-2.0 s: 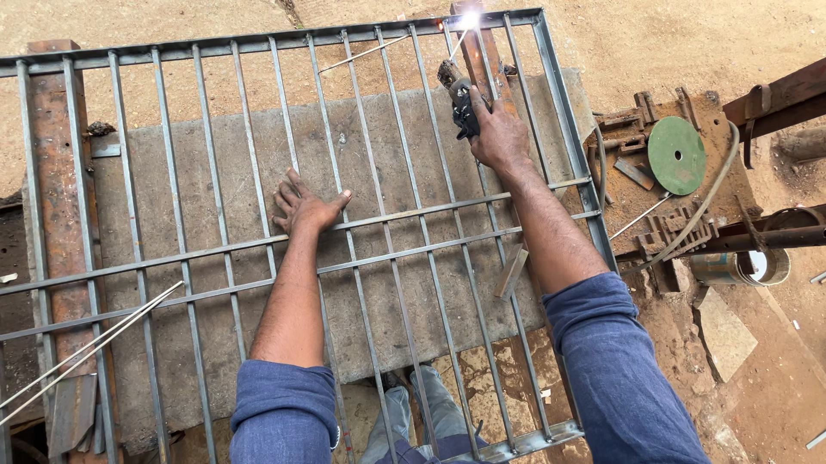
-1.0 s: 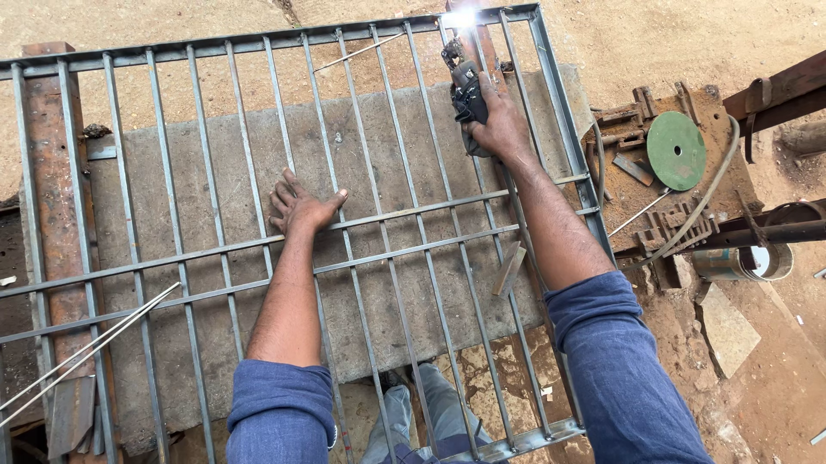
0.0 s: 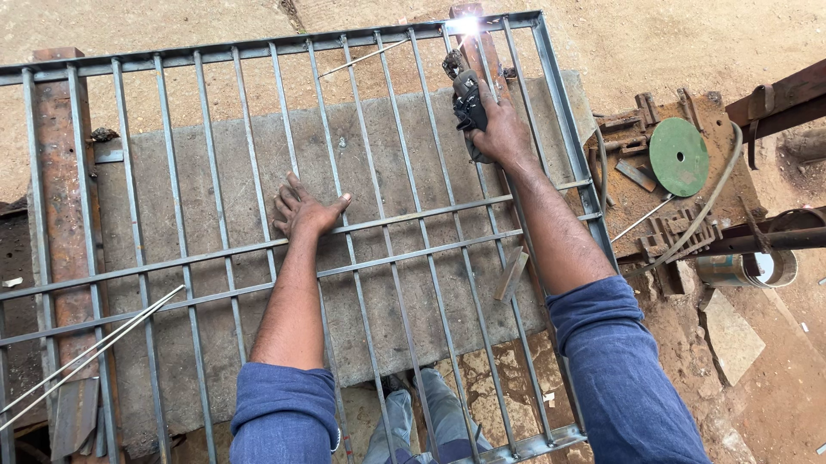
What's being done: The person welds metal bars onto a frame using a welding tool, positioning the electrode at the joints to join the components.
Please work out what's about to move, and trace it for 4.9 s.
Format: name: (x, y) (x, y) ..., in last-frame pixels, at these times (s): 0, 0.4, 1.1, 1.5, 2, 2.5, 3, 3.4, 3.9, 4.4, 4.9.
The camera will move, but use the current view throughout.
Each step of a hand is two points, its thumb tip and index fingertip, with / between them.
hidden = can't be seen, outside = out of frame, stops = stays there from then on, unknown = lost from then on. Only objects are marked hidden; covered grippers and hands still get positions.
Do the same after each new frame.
black welding electrode holder: (467, 97) (470, 99) (487, 93) (492, 92) (490, 90) (486, 78) (479, 81) (480, 86) stops
right hand: (471, 138)/(486, 81) (473, 138)/(489, 80) (493, 131)/(505, 72) (507, 127)/(507, 73) (510, 126)/(505, 74) (489, 118)/(504, 61) (485, 118)/(497, 65) stops

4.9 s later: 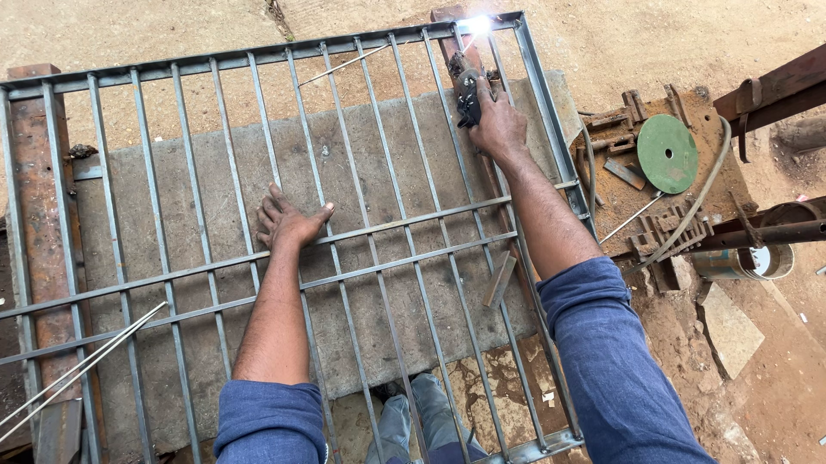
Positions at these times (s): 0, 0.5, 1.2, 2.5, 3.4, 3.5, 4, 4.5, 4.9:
black welding electrode holder: (467, 95) (470, 88) (473, 87) (498, 68) (506, 80) (507, 77) (509, 73) (516, 79) (520, 86)
left hand: (333, 207)/(269, 188) (332, 209)/(268, 191) (329, 209)/(265, 190) (329, 211)/(265, 198) (398, 190)/(337, 162) stops
right hand: (475, 129)/(484, 77) (478, 130)/(489, 75) (479, 125)/(491, 70) (507, 105)/(520, 52) (520, 112)/(524, 60) (517, 110)/(525, 56) (515, 109)/(529, 53) (532, 112)/(537, 59) (544, 116)/(536, 65)

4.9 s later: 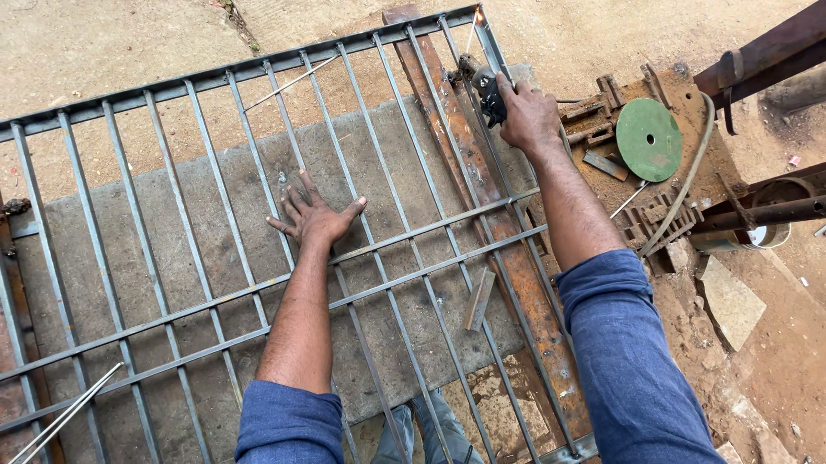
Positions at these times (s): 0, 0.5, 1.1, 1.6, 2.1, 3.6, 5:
black welding electrode holder: (487, 93) (486, 82) (478, 86) (483, 88) (485, 90) (714, 370) outside
single thin welding rod: (290, 84) (290, 84) (290, 84) (290, 84) (290, 84) (296, 144) outside
right hand: (513, 124)/(502, 72) (510, 113)/(504, 62) (503, 119)/(495, 66) (508, 119)/(500, 67) (509, 123)/(500, 71) (750, 416)/(701, 357) outside

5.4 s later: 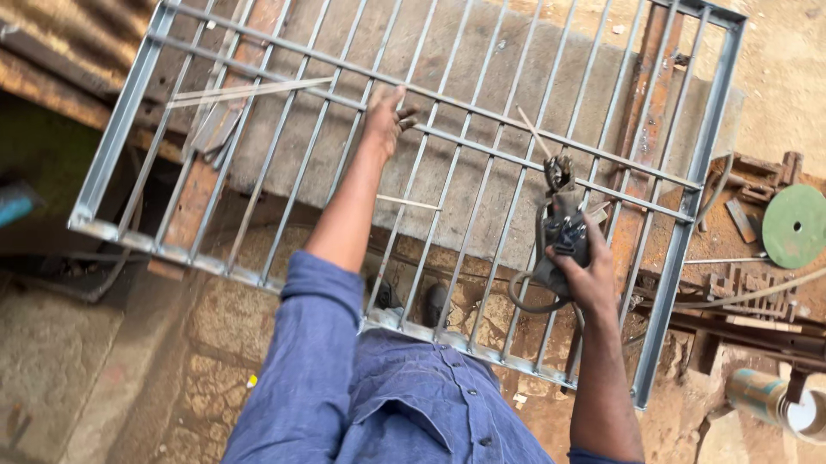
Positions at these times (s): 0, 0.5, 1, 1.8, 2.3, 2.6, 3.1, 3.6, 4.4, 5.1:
black welding electrode holder: (563, 232) (572, 219) (536, 177) (495, 150) (494, 146) (492, 148) (491, 148) (492, 147) (486, 175) (482, 178)
left hand: (400, 89)/(386, 84) (385, 63)/(366, 61) (387, 89)/(396, 39) (407, 76)/(410, 26) (403, 63)/(409, 31) (399, 66)/(409, 34) (403, 72)/(405, 33) (403, 83)/(401, 39) (396, 77)/(393, 34) (389, 70)/(388, 45)
right hand: (555, 255)/(587, 214) (559, 244)/(593, 204) (533, 203)/(559, 155) (504, 183)/(517, 135) (504, 180)/(517, 133) (499, 181)/(513, 133) (498, 180)/(514, 137) (499, 179)/(513, 134) (503, 205)/(509, 159) (501, 211)/(503, 161)

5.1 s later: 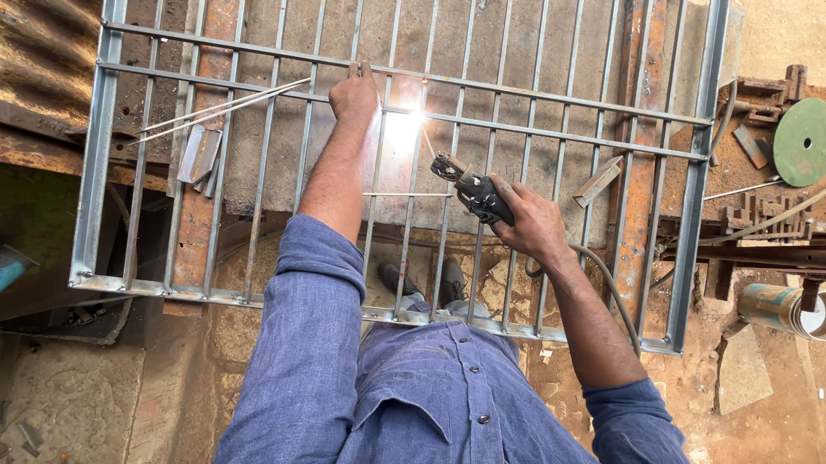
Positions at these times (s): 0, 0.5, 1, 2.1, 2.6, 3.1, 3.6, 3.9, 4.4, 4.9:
black welding electrode holder: (478, 192) (478, 191) (480, 189) (536, 181) (548, 175) (545, 166) (559, 163) (583, 174) (574, 171) (596, 163)
left hand: (365, 87)/(360, 61) (368, 93)/(361, 65) (377, 108)/(359, 66) (365, 135)/(350, 108) (415, 215)/(399, 180) (403, 241)/(358, 209) (411, 244)/(379, 218) (407, 248)/(374, 222) (407, 251)/(372, 225) (367, 339)/(361, 352)
right hand: (503, 223)/(497, 172) (501, 224)/(497, 172) (496, 220)/(498, 171) (547, 210)/(555, 160) (562, 204)/(569, 154) (564, 194)/(567, 146) (559, 189)/(580, 156) (599, 205)/(608, 156) (594, 201)/(597, 153) (614, 195)/(616, 145)

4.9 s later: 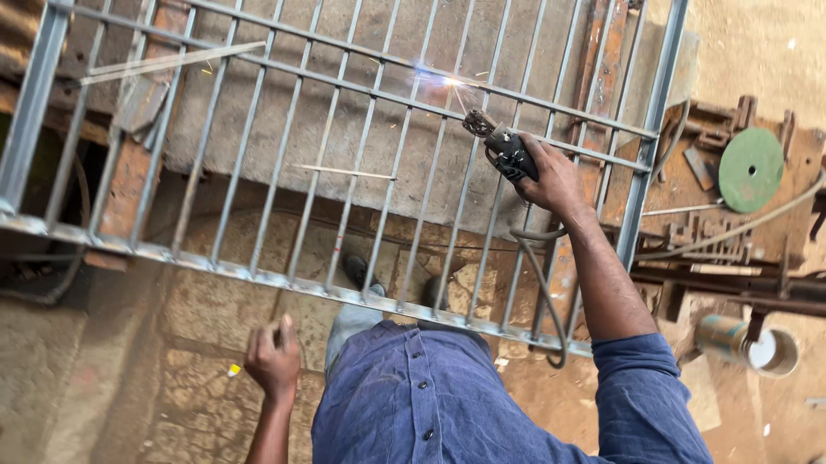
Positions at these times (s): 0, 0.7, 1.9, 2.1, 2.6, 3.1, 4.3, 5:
black welding electrode holder: (507, 151) (505, 134) (508, 124) (506, 123) (475, 95) (471, 98) (416, 158) (438, 176)
smartphone in reddish case: hidden hidden (324, 399) (318, 393) (297, 408) outside (285, 404) hidden
left hand: (289, 320)/(282, 334) (327, 382)/(339, 375) (312, 424)/(314, 410) (329, 386)/(319, 396) (287, 421)/(283, 406) outside/(248, 430) (295, 406)/(271, 398) (307, 384)/(306, 379)
right hand: (524, 180)/(523, 133) (526, 156)/(521, 116) (529, 153)/(525, 106) (527, 149)/(522, 103) (491, 116)/(482, 77) (469, 114)/(468, 110) (441, 177)/(421, 135) (463, 198)/(450, 154)

